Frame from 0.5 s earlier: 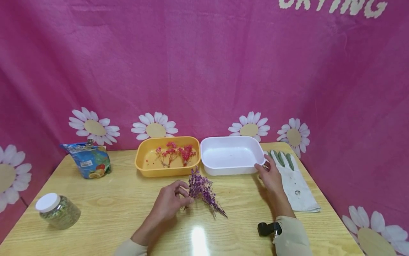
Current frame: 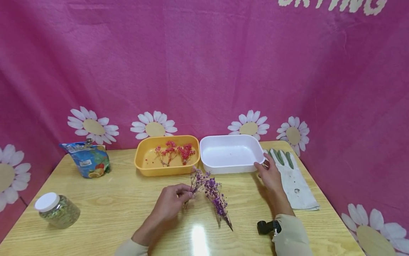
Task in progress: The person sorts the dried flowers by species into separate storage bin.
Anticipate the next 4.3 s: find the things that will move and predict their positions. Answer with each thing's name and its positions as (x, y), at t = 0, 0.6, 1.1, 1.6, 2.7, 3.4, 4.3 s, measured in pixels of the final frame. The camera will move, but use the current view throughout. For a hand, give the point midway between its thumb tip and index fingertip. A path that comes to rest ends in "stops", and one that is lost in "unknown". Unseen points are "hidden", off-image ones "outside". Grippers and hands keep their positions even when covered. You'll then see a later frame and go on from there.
purple dried flower sprig: (197, 183) (200, 180) (201, 183) (204, 188) (201, 184) (203, 175) (212, 151)
purple dried flower sprig: (215, 201) (213, 195) (216, 201) (220, 210) (206, 204) stops
purple dried flower sprig: (220, 207) (217, 198) (221, 208) (226, 220) (213, 209) stops
left hand: (196, 190) (198, 189) (202, 192) (202, 198) (199, 191) (204, 186) (213, 158)

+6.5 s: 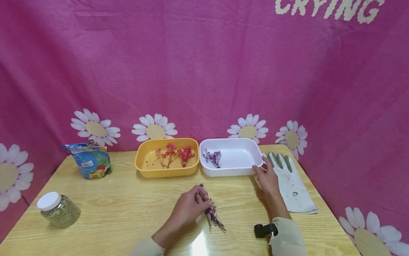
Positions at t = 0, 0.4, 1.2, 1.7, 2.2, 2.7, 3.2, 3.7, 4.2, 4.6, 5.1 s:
purple dried flower sprig: (206, 208) (205, 206) (199, 199) (199, 198) (200, 196) (198, 190) (195, 185) (192, 182) (195, 179) (199, 170) (205, 160)
purple dried flower sprig: (212, 213) (212, 213) (203, 204) (203, 200) (204, 194) (205, 191) (206, 190) (204, 197) stops
left hand: (211, 196) (212, 203) (201, 203) (198, 203) (198, 201) (197, 195) (195, 192) (195, 192) (197, 187) (201, 178) (208, 169)

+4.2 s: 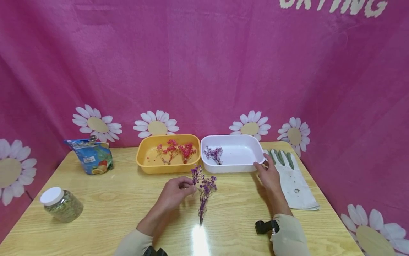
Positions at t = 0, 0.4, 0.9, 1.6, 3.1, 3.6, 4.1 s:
purple dried flower sprig: (196, 176) (201, 167) (206, 157) (213, 151) (209, 157) stops
left hand: (198, 184) (203, 175) (209, 166) (215, 157) (208, 175) (207, 185) (207, 195)

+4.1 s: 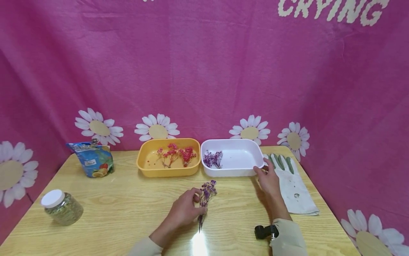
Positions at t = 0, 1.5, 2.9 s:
purple dried flower sprig: (206, 196) (208, 186) (210, 158)
left hand: (208, 199) (203, 199) (212, 168)

